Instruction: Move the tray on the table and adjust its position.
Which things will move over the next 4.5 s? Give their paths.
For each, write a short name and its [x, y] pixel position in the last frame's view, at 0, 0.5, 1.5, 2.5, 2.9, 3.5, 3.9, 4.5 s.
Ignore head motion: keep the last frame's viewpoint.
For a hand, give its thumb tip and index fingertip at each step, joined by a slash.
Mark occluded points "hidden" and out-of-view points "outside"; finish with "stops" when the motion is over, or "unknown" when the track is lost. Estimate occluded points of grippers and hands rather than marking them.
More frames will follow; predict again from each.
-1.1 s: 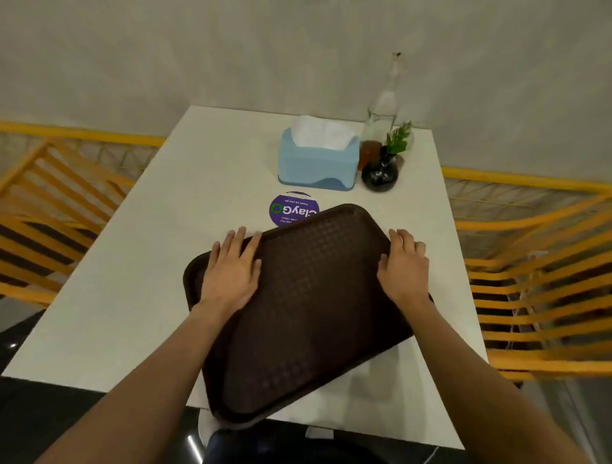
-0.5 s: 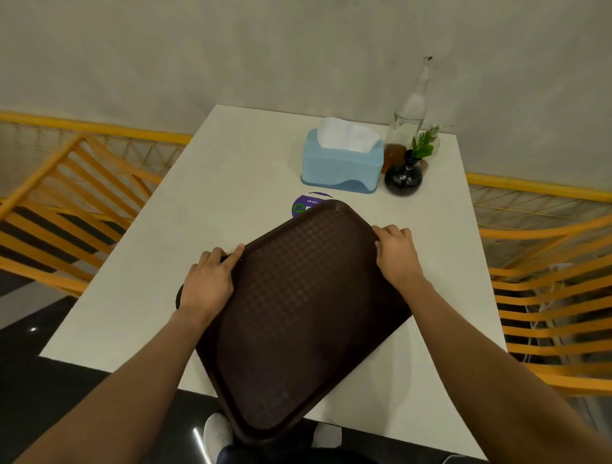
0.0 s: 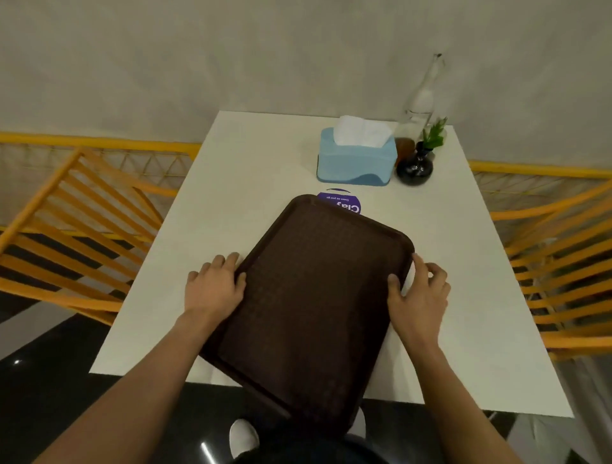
dark brown tray: [312, 301] [302, 299] [237, 259] [243, 255] [239, 258] stops
left hand: [243, 271]/[236, 256] [240, 264]/[241, 242] [160, 245]/[157, 232] [169, 257]/[170, 233] [164, 264]/[165, 243] [167, 266]/[167, 243] [166, 266]/[167, 243] [169, 261]/[168, 240]
right hand: [392, 278]/[414, 259] [382, 297]/[397, 279] [295, 226]/[307, 211] [284, 269]/[310, 247] [282, 273]/[308, 251] [284, 275]/[310, 252] [301, 275]/[309, 260] [297, 275]/[308, 258]

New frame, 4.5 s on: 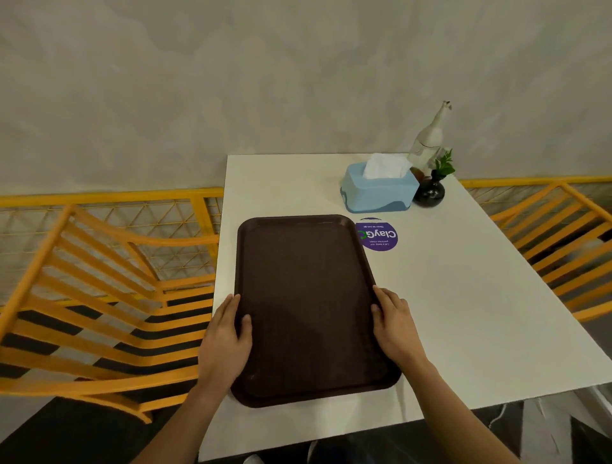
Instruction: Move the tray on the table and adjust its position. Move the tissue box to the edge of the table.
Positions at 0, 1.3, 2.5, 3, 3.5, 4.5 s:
dark brown tray: [307, 303] [293, 264] stops
light blue tissue box: [379, 186] [380, 187] [293, 172] [257, 167] [254, 165] [255, 152]
left hand: [248, 316]/[236, 295] [382, 206]/[346, 180] [284, 190]/[263, 170] [245, 184]/[227, 166] [239, 181]/[224, 162] [241, 168]/[226, 165]
right hand: [375, 305]/[376, 287] [398, 210]/[410, 186] [309, 190]/[326, 169] [270, 184]/[288, 165] [264, 180]/[280, 159] [270, 167]/[280, 156]

